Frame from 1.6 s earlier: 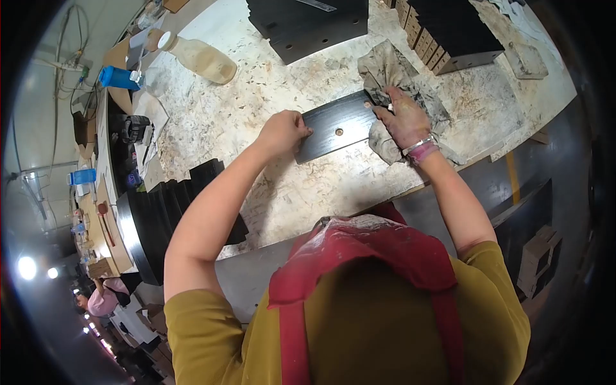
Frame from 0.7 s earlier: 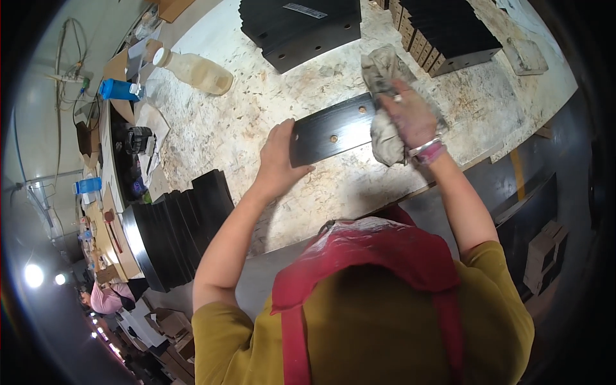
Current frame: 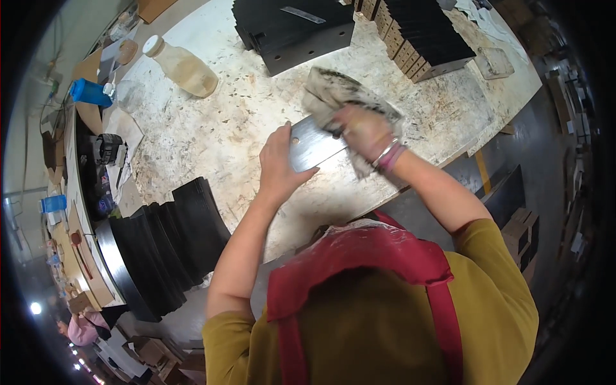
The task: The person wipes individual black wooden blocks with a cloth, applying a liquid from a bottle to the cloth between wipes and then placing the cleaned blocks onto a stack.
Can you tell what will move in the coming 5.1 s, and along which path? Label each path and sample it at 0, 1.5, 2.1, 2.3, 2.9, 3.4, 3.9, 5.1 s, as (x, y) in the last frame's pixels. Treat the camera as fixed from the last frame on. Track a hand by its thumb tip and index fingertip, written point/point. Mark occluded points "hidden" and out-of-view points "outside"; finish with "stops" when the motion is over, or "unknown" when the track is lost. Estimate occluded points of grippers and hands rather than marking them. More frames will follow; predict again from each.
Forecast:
stained grey cloth: (342, 98) (366, 56) (369, 65) (368, 61) (377, 115) (373, 140) (375, 141) (346, 100)
black wooden block with holes: (325, 138) (325, 137) (205, 224) (206, 224) (197, 225) stops
black wooden block with holes: (310, 48) (310, 48) (310, 48) (310, 48) (310, 48) (310, 48) (310, 48) (329, 136)
left hand: (312, 170)/(287, 124) (289, 158)/(301, 161) (191, 263)/(194, 254) (211, 248)/(189, 250) (284, 155)/(266, 132) (338, 110)/(354, 114) (207, 92)/(205, 83) (301, 149)/(297, 140)
right hand: (347, 123)/(338, 114) (366, 77)/(371, 62) (370, 76)/(371, 60) (372, 75)/(374, 60) (381, 89)/(372, 84) (391, 116)/(372, 113) (393, 119)/(377, 117) (341, 107)/(335, 107)

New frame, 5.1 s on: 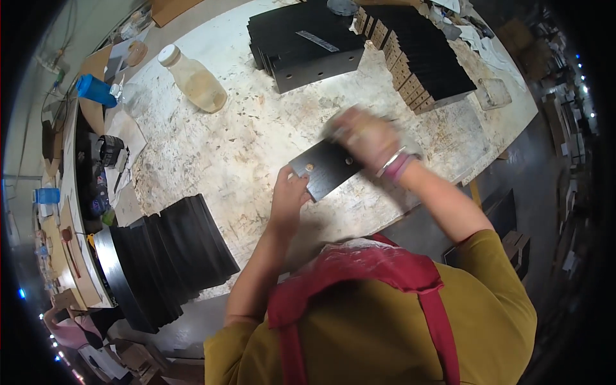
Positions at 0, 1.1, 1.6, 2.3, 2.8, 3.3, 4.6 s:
stained grey cloth: (351, 130) (365, 176) (368, 179) (398, 142) (364, 174) (340, 178) (377, 156)
black wooden block with holes: (332, 164) (338, 155) (337, 152) (335, 146) (340, 165) (341, 160) (331, 166)
left hand: (304, 174)/(301, 165) (308, 177)/(303, 169) (307, 181)/(301, 170) (293, 181)/(290, 165) (311, 209)/(290, 169) (310, 205)/(285, 167) (305, 200)/(294, 167)
right hand: (346, 136)/(340, 135) (335, 181)/(330, 177) (349, 179)/(341, 178) (391, 117)/(395, 108) (329, 180)/(324, 177) (318, 174)/(311, 174) (358, 157)/(355, 146)

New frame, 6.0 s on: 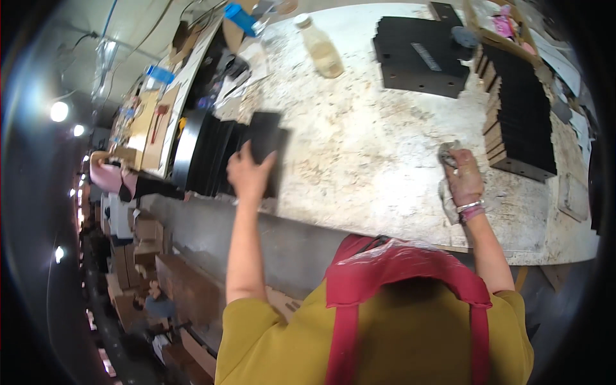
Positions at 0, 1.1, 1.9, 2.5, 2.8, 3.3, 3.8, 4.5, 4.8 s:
stained grey cloth: (449, 178) (458, 167) (459, 171) (472, 188) (422, 171) (407, 159) (390, 180) (458, 158) (446, 153)
black wooden block with holes: (422, 83) (403, 146) (405, 160) (394, 152) (383, 166) (393, 163) (392, 161) (395, 164) (401, 162)
left hand: (275, 159)/(250, 145) (364, 140)/(368, 141) (368, 160)/(375, 160) (350, 165)/(357, 156) (354, 199)/(350, 156) (361, 193)/(350, 152) (359, 194)/(350, 153) (358, 192)/(353, 149) (374, 184)/(378, 142)
right hand: (447, 167)/(449, 151) (454, 157)/(456, 143) (458, 145)/(453, 134) (479, 162)/(487, 156) (421, 162)/(418, 150) (385, 162)/(380, 161) (385, 166)/(383, 162) (451, 151)/(453, 140) (432, 155)/(442, 146)

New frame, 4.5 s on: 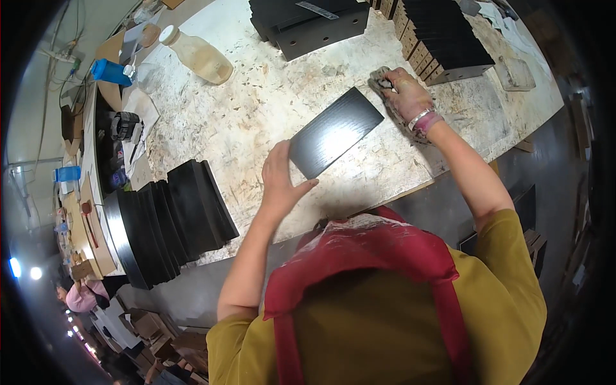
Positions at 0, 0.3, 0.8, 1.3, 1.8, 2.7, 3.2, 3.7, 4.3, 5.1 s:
stained grey cloth: (393, 94) (379, 95) (380, 95) (378, 95) (377, 96) (406, 98) (394, 110) (355, 105) (357, 118) (347, 141)
plastic bottle with white cap: (200, 57) (200, 57) (200, 57) (200, 57) (200, 57) (200, 57) (200, 57) (278, 73) (281, 70) (208, 70)
left hand: (311, 179)/(283, 140) (323, 163)/(304, 119) (324, 159)/(312, 113) (321, 159)/(315, 111) (322, 153)/(308, 108) (230, 139)/(234, 137) (204, 64)/(177, 63) (268, 88)/(264, 55) (271, 90)/(264, 52) (317, 180)/(289, 137)
right hand: (382, 91)/(379, 79) (366, 104)/(370, 90) (364, 104)/(370, 89) (363, 102)/(368, 88) (364, 102)/(366, 87) (406, 70)/(397, 60) (404, 79)/(380, 75) (366, 76)/(351, 74) (374, 86)/(355, 82) (326, 149)/(322, 151)

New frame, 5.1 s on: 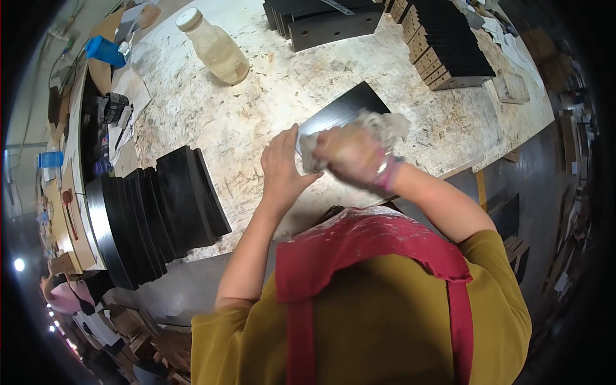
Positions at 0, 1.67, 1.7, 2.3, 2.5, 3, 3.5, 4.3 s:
stained grey cloth: (354, 137) (411, 101) (410, 101) (393, 110) (397, 110) (385, 80) (369, 89) (356, 130)
black wooden block with holes: (342, 120) (344, 128) (345, 128) (201, 167) (188, 196) stops
black wooden block with holes: (336, 32) (336, 32) (336, 32) (336, 32) (336, 32) (330, 29) (329, 116) (343, 125)
left hand: (317, 176)/(293, 129) (316, 178)/(291, 132) (318, 180)/(293, 132) (229, 191)/(192, 174) (203, 206)/(170, 197) (296, 46)/(276, 38) (300, 120)/(304, 119) (300, 139)/(314, 135)
right hand: (333, 143)/(328, 145) (405, 102)/(401, 91) (406, 100)/(404, 88) (396, 98)/(395, 87) (394, 101)/(394, 90) (375, 49)/(386, 28) (354, 95)/(349, 86) (336, 138)/(328, 136)

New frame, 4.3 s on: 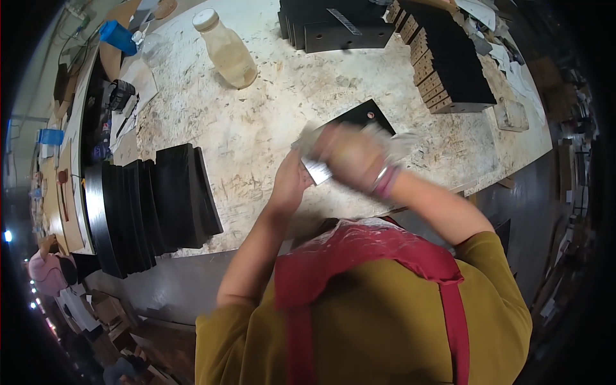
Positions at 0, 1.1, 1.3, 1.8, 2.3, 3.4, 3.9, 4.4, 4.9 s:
stained grey cloth: (356, 146) (374, 103) (377, 116) (394, 134) (394, 137) (355, 120) (350, 178) (354, 109) (378, 133)
black wooden block with holes: (344, 140) (338, 107) (345, 117) (341, 136) (336, 138) (328, 150) (325, 145) (327, 148) (304, 162)
left hand: (300, 148)/(315, 146) (309, 153)/(303, 142) (335, 144)/(321, 108) (331, 159)/(318, 126) (337, 102)/(328, 88) (298, 158)/(336, 160) (288, 160)/(319, 156) (297, 163)/(328, 161) (266, 183)/(286, 147)
right hand: (336, 152)/(328, 149) (366, 74)/(367, 68) (371, 86)/(369, 76) (387, 118)/(391, 106) (386, 116)/(391, 106) (353, 128)/(345, 115) (326, 181)/(315, 182) (341, 96)/(331, 89) (368, 119)/(361, 107)

